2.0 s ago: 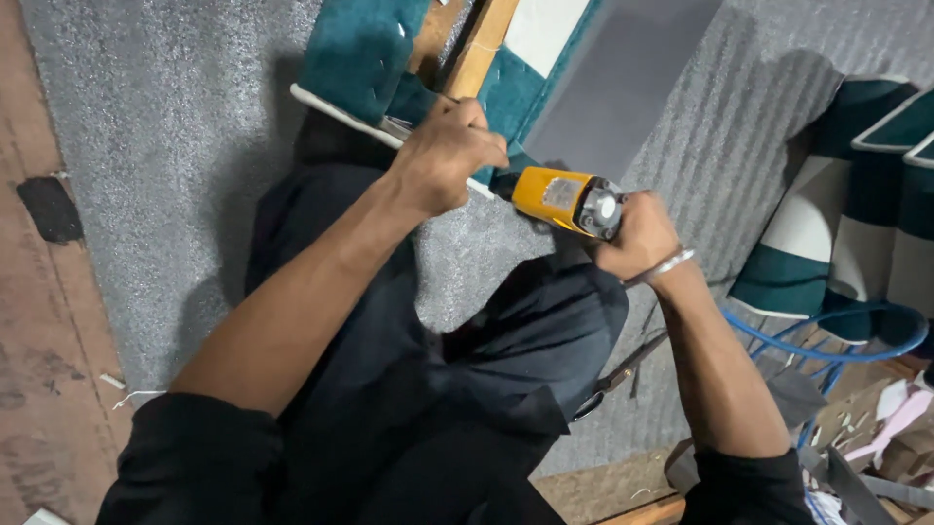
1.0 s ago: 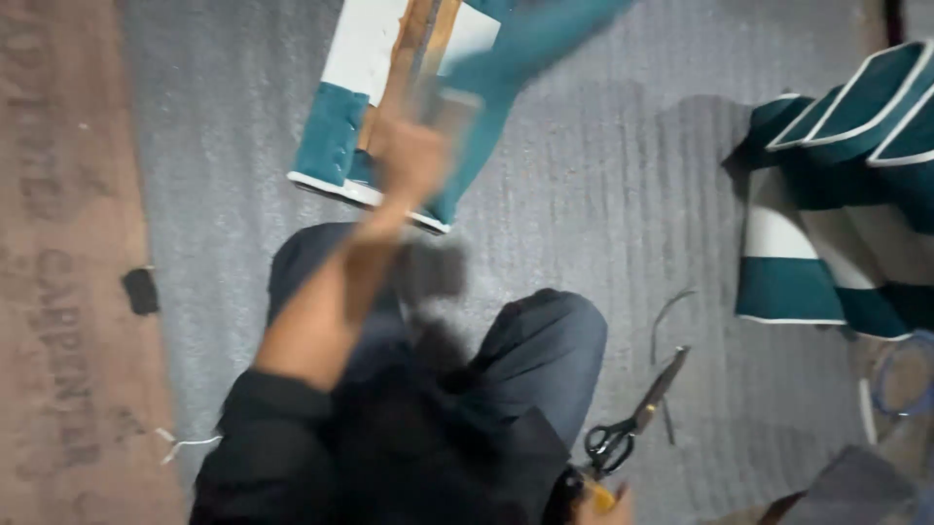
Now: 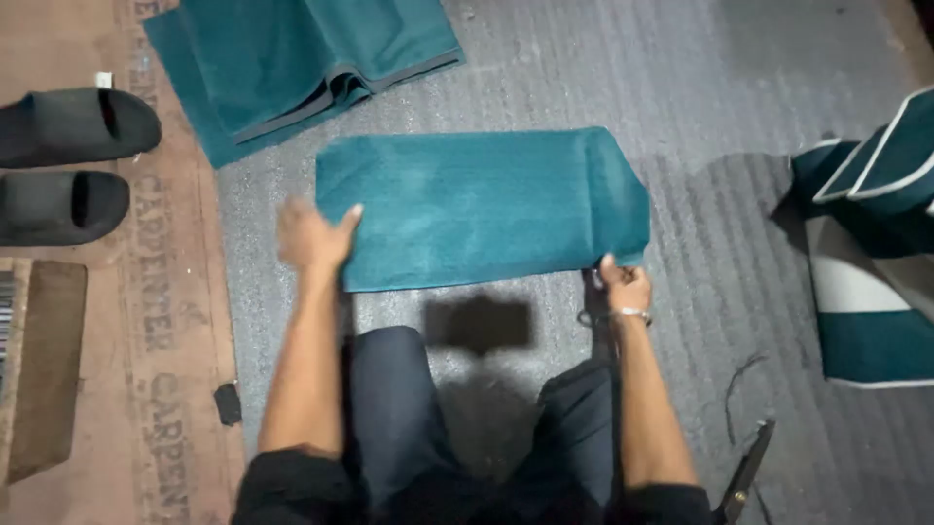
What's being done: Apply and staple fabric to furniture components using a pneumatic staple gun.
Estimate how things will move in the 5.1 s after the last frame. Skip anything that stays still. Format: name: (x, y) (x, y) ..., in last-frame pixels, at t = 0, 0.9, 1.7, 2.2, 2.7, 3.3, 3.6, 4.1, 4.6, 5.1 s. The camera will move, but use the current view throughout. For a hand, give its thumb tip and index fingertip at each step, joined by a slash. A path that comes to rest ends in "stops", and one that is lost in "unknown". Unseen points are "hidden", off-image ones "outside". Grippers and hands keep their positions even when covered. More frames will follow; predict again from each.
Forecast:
teal and white fabric-covered wooden panel: (479, 209) (423, 244) (403, 283) (418, 272) (467, 282) (456, 294) (458, 294) (448, 291) (435, 290) (446, 275)
left hand: (369, 214)/(307, 202) (289, 302)/(290, 315) (383, 310)/(379, 306) (539, 277)/(547, 269) (517, 243)/(521, 237) (500, 248)/(502, 249) (509, 248)/(518, 241) (458, 210)/(457, 209) (515, 261)/(511, 246) (524, 268)/(531, 261)
right hand: (600, 260)/(614, 263) (558, 276)/(563, 288) (559, 285)/(557, 283) (566, 287)/(588, 278) (541, 302)/(549, 311) (507, 362)/(503, 377) (519, 352)/(516, 365) (536, 274)/(536, 285) (524, 291)/(521, 296) (532, 284)/(532, 286)

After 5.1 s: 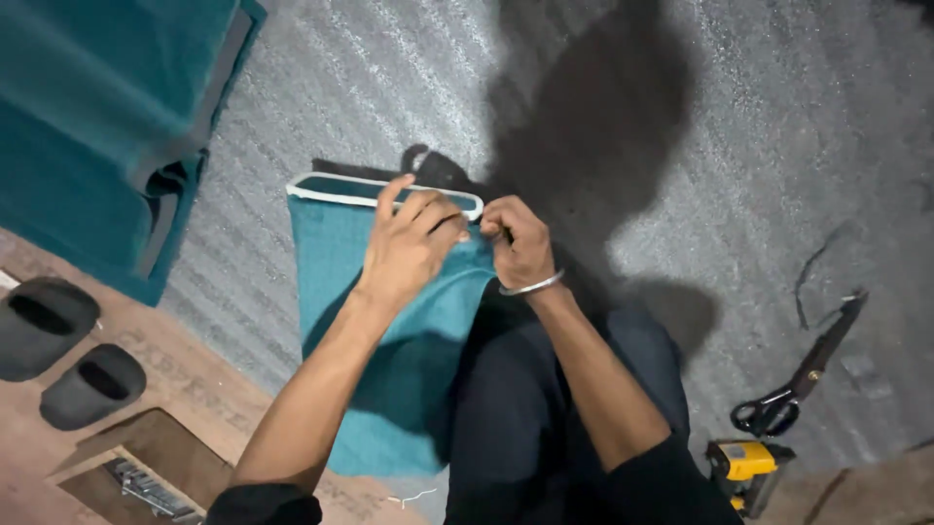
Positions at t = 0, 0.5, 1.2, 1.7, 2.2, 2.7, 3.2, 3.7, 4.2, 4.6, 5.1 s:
yellow pneumatic staple gun: (747, 470) (747, 470) (747, 470) (747, 470) (747, 470) (754, 429) (795, 441) (570, 221) (528, 201) (601, 231) (771, 388)
teal and white fabric-covered wooden panel: (382, 324) (392, 324) (388, 328) (389, 331) (388, 323) (374, 296) (393, 282) (378, 285) (372, 282) (376, 308) (377, 255)
left hand: (462, 234)/(464, 220) (439, 249)/(443, 248) (467, 210)/(459, 195) (482, 208)/(464, 173) (470, 235)/(474, 214) (466, 207)/(470, 185) (493, 199)/(502, 174) (486, 201)/(486, 174) (486, 200)/(485, 169) (473, 207)/(463, 162) (413, 259)/(385, 235)
right hand: (490, 218)/(490, 223) (455, 226)/(470, 222) (462, 251)/(472, 224) (459, 228)/(482, 219) (473, 206)/(489, 215) (755, 382)/(772, 382) (767, 449)/(771, 450) (613, 258)/(613, 240) (586, 234)/(582, 218) (620, 245)/(620, 190) (732, 400)/(770, 383)

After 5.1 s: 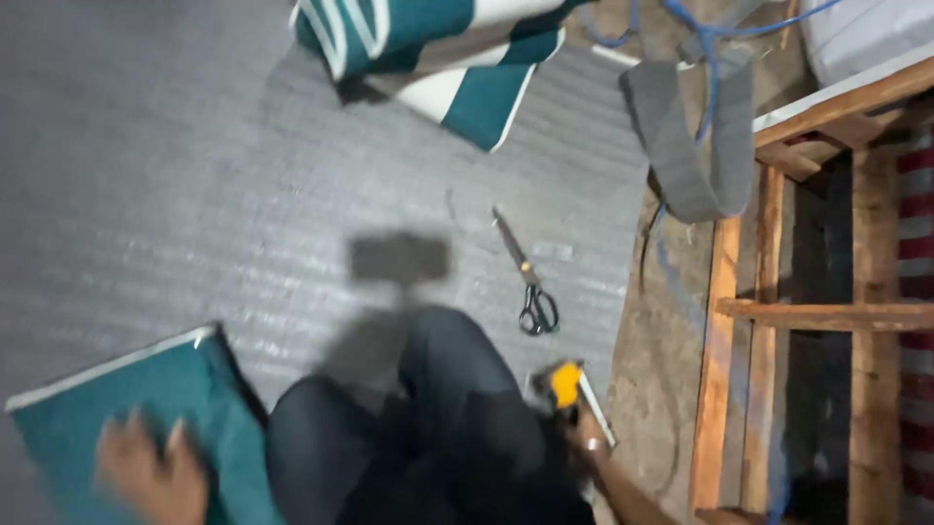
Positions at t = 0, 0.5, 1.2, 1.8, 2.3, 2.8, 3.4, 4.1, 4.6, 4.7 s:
yellow pneumatic staple gun: (566, 394) (545, 416) stops
teal and white fabric-covered wooden panel: (146, 452) (147, 434) (313, 370) (363, 390) (340, 414) (321, 415) (307, 427) (310, 411) (310, 410) (303, 412)
left hand: (178, 437)/(140, 428) (173, 510)/(146, 514) (160, 354)/(127, 336) (218, 372)/(196, 352) (172, 389)/(167, 392) (185, 385)/(173, 386) (170, 418)/(167, 437) (170, 401)/(156, 406) (179, 395)/(180, 398) (170, 399)/(170, 398)
right hand: (560, 421)/(575, 391) (492, 355)/(498, 345) (419, 476)/(434, 450) (426, 402)/(449, 370) (255, 412)/(235, 342) (260, 367)/(228, 321) (261, 338)/(255, 324) (192, 376)/(194, 360) (185, 378)/(185, 356) (171, 388)/(153, 379)

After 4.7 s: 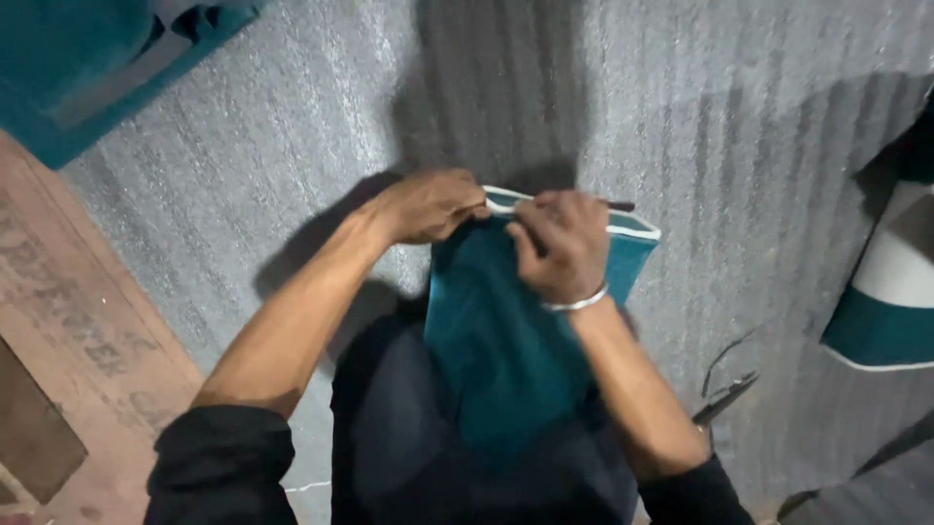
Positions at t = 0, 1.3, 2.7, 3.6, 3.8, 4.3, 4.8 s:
yellow pneumatic staple gun: hidden hidden (645, 501) (772, 497) (708, 414) (532, 246) (527, 244)
teal and white fabric-covered wooden panel: (522, 321) (515, 315) (529, 339) (573, 340) (550, 321) (515, 304) (514, 306)
left hand: (475, 215)/(473, 212) (497, 233)/(491, 232) (466, 249)/(461, 252) (521, 214)/(517, 190) (507, 199)/(506, 175) (512, 191)/(511, 169) (511, 192)/(509, 167)
right hand: (513, 229)/(521, 213) (507, 229)/(517, 210) (661, 480)/(680, 474) outside (746, 450)/(752, 377) (598, 262)/(572, 220) (586, 258)/(573, 210)

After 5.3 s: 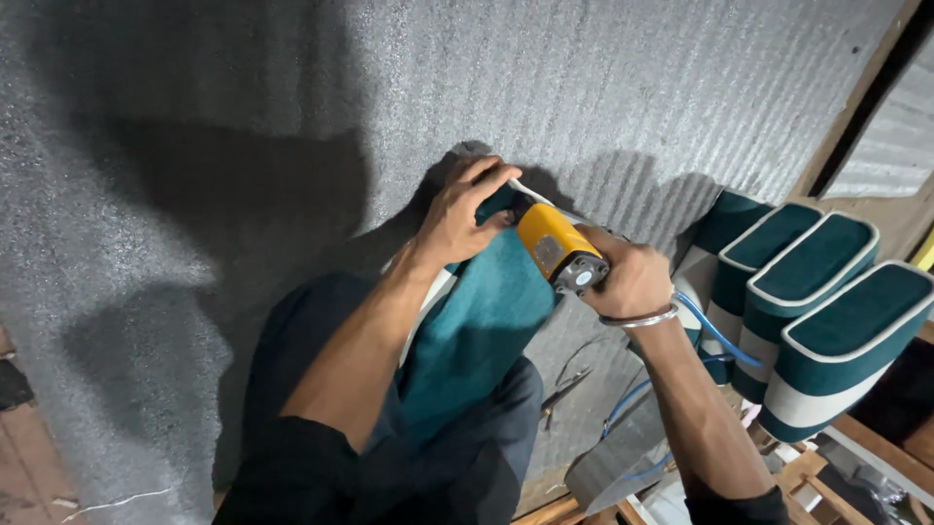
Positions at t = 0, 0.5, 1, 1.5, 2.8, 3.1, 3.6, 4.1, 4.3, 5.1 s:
yellow pneumatic staple gun: (558, 245) (543, 235) (655, 340) (637, 274) (637, 274) (637, 274) (613, 274) (682, 278) (608, 206) (589, 197)
teal and white fabric-covered wooden panel: (479, 309) (480, 310) (506, 337) (495, 296) (516, 250) (503, 246) (495, 261) (493, 251) (484, 243) (475, 222)
left hand: (508, 216)/(517, 170) (504, 209)/(509, 154) (471, 245)/(472, 204) (458, 218)/(449, 177) (457, 205)/(432, 196) (507, 163)/(481, 127) (526, 130)/(517, 124) (517, 140)/(509, 125) (512, 129)/(506, 116) (512, 125)/(505, 112)
right hand: (576, 268)/(575, 226) (573, 273)/(569, 225) (626, 352)/(647, 339) (533, 268)/(555, 244) (518, 159)/(532, 137) (514, 143)/(548, 105) (589, 302)/(621, 291) (638, 320)/(646, 299) (593, 269)/(593, 235) (578, 242)/(570, 223)

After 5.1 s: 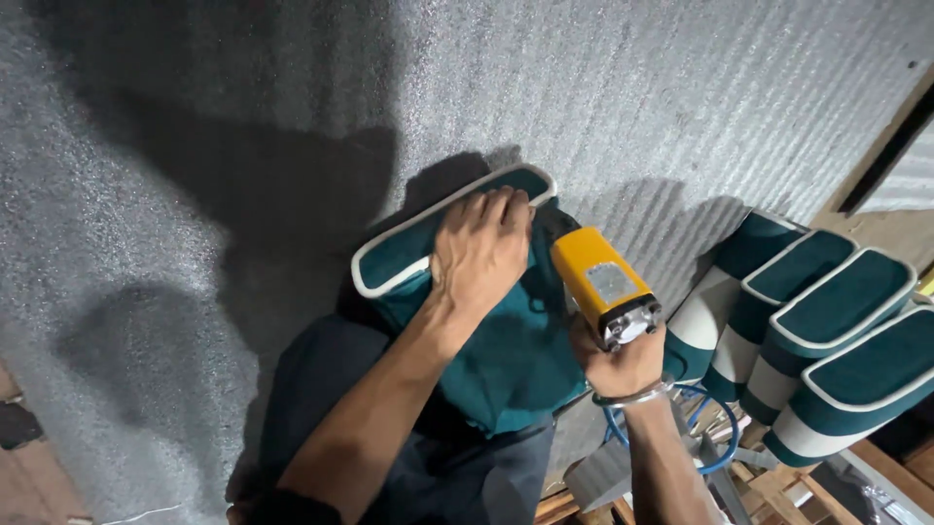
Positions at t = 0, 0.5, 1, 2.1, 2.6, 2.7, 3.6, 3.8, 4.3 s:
yellow pneumatic staple gun: (598, 281) (601, 272) (622, 301) (566, 312) (556, 309) (554, 311) (529, 325) (529, 326) (513, 299)
teal and white fabric-covered wooden panel: (482, 306) (479, 301) (495, 327) (491, 323) (488, 315) (488, 318) (489, 307) (489, 307) (495, 296)
left hand: (528, 211)/(521, 195) (529, 208)/(520, 194) (472, 275)/(456, 243) (477, 269)/(458, 236) (471, 262)/(459, 238) (470, 262)/(459, 239) (447, 274)/(445, 240) (444, 274)/(446, 241) (435, 256)/(443, 232)
right hand: (583, 324)/(577, 303) (581, 318)/(585, 286) (597, 352)/(595, 313) (550, 342)/(551, 306) (538, 352)/(538, 322) (538, 353)/(537, 324) (513, 370)/(513, 341) (511, 371)/(510, 342) (518, 361)/(526, 333)

